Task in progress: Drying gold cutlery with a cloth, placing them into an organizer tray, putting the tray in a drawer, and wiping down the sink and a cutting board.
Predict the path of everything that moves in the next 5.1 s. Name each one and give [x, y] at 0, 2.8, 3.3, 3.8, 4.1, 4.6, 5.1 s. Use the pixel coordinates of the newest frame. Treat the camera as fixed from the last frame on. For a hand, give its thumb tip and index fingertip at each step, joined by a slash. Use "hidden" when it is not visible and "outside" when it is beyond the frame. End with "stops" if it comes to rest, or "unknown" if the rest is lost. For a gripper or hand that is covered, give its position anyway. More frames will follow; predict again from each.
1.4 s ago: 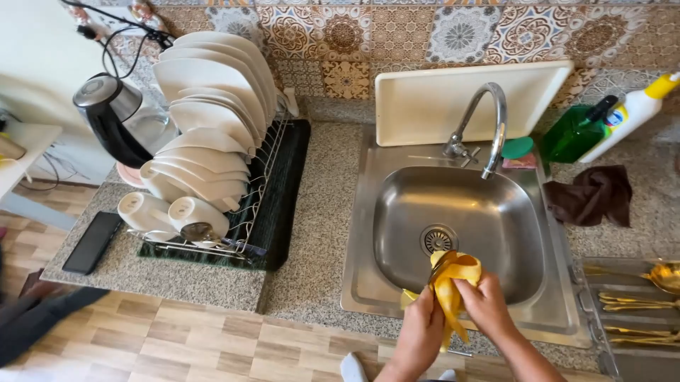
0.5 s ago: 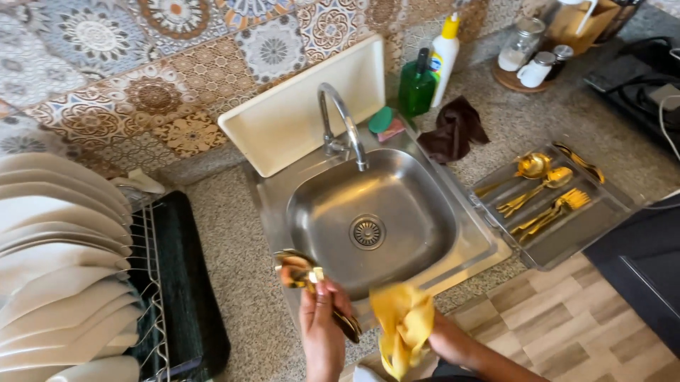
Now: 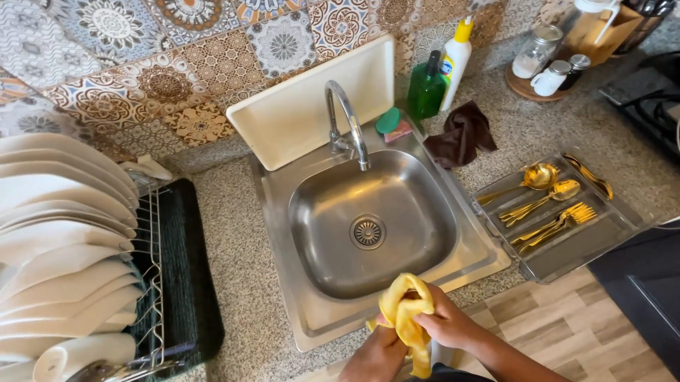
yellow cloth: [407, 313] hidden hidden [267, 369] [313, 343] [380, 316] [390, 254]
silver spoon: [111, 371] [111, 371] [111, 371] [67, 371] [260, 327] [306, 284] [275, 321]
left hand: [411, 334]/[418, 324] [312, 306]/[324, 301] outside outside [249, 316]/[260, 320] [311, 289]/[334, 306] [294, 330]/[281, 340]

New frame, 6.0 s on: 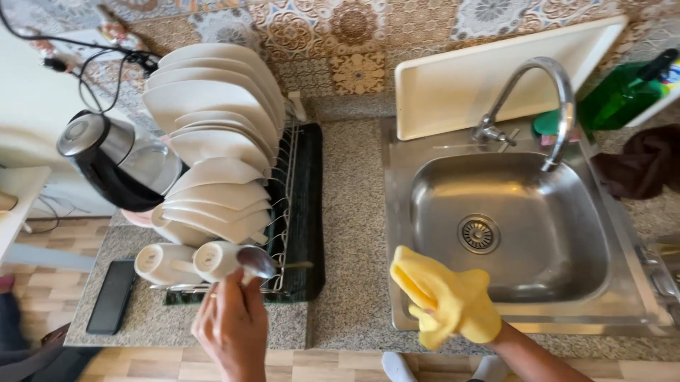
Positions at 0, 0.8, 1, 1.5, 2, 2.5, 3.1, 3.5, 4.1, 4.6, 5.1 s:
yellow cloth: [444, 299] [529, 357] [550, 356] [612, 352] [675, 362] [638, 353] [668, 360] [672, 356] [658, 344] outside outside
silver spoon: [253, 270] [484, 269] [567, 321] [573, 312] [616, 330] [589, 312] [617, 323] [622, 320] [632, 307] [666, 336] [668, 343]
small gold fork: [285, 266] [522, 285] [599, 323] [613, 337] [668, 367] outside outside outside hidden hidden hidden
left hand: [250, 273]/[245, 276] [529, 290]/[530, 308] [595, 344]/[575, 357] [617, 348]/[623, 361] outside [640, 343]/[641, 357] [673, 351]/[676, 365] [679, 350]/outside [668, 332]/outside outside outside
right hand: [447, 268]/[424, 277] [534, 326]/[510, 320] [540, 325]/[519, 317] [596, 314]/[591, 311] outside outside outside outside outside/[649, 319] outside outside

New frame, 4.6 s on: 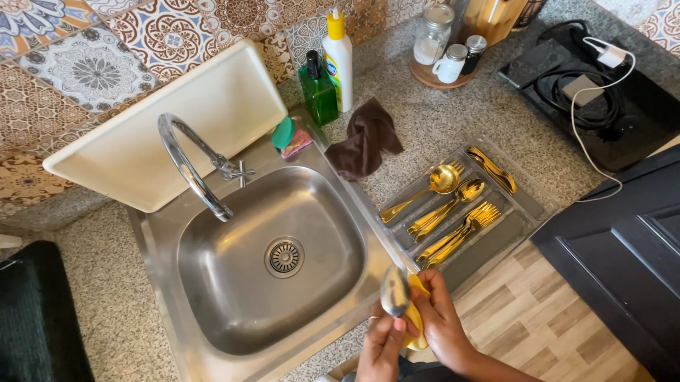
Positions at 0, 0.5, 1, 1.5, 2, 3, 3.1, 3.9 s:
yellow cloth: [414, 313] [427, 320] [407, 308] [387, 321] [374, 319] [377, 318] stops
silver spoon: [395, 301] [409, 298] [404, 296] [399, 293] [377, 286] [380, 280] [379, 279] [385, 278]
bunch of gold tablespoons: [446, 209] [446, 209] [446, 209] [446, 209] [443, 210] [472, 211] [489, 230] [481, 255]
left hand: [403, 320]/[416, 336] [413, 316]/[425, 329] [427, 315]/[422, 323] [396, 322]/[390, 335] [376, 314]/[374, 329] [378, 307]/[378, 322] [377, 306]/[379, 321] [382, 306]/[384, 319]
right hand: [416, 289]/[413, 289] [440, 302]/[430, 278] [429, 296]/[431, 279] [458, 193]/[456, 184] [475, 178]/[475, 178] [514, 187]/[508, 186] [527, 200]/[524, 205] [513, 228]/[516, 219]

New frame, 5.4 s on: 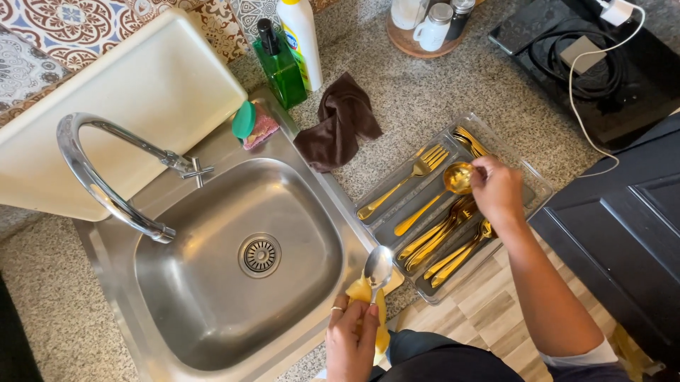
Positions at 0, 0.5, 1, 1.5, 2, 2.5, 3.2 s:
yellow cloth: [372, 316] [374, 314] [389, 267] [380, 250] [353, 345] [369, 359] [404, 347]
silver spoon: [376, 276] [382, 277] [324, 302] [319, 324] [283, 329] [329, 298] [453, 256]
left hand: [373, 307]/[374, 321] [378, 310]/[378, 326] [326, 334]/[348, 346] [323, 359]/[336, 371] [297, 338]/[311, 339] [335, 326]/[355, 337] [393, 325]/[388, 338]
right hand: [478, 173]/[471, 165] [426, 228]/[421, 225] [389, 301]/[374, 292] [378, 244]/[375, 227] [342, 373]/[324, 349] outside/[342, 365] [485, 218]/[478, 219]

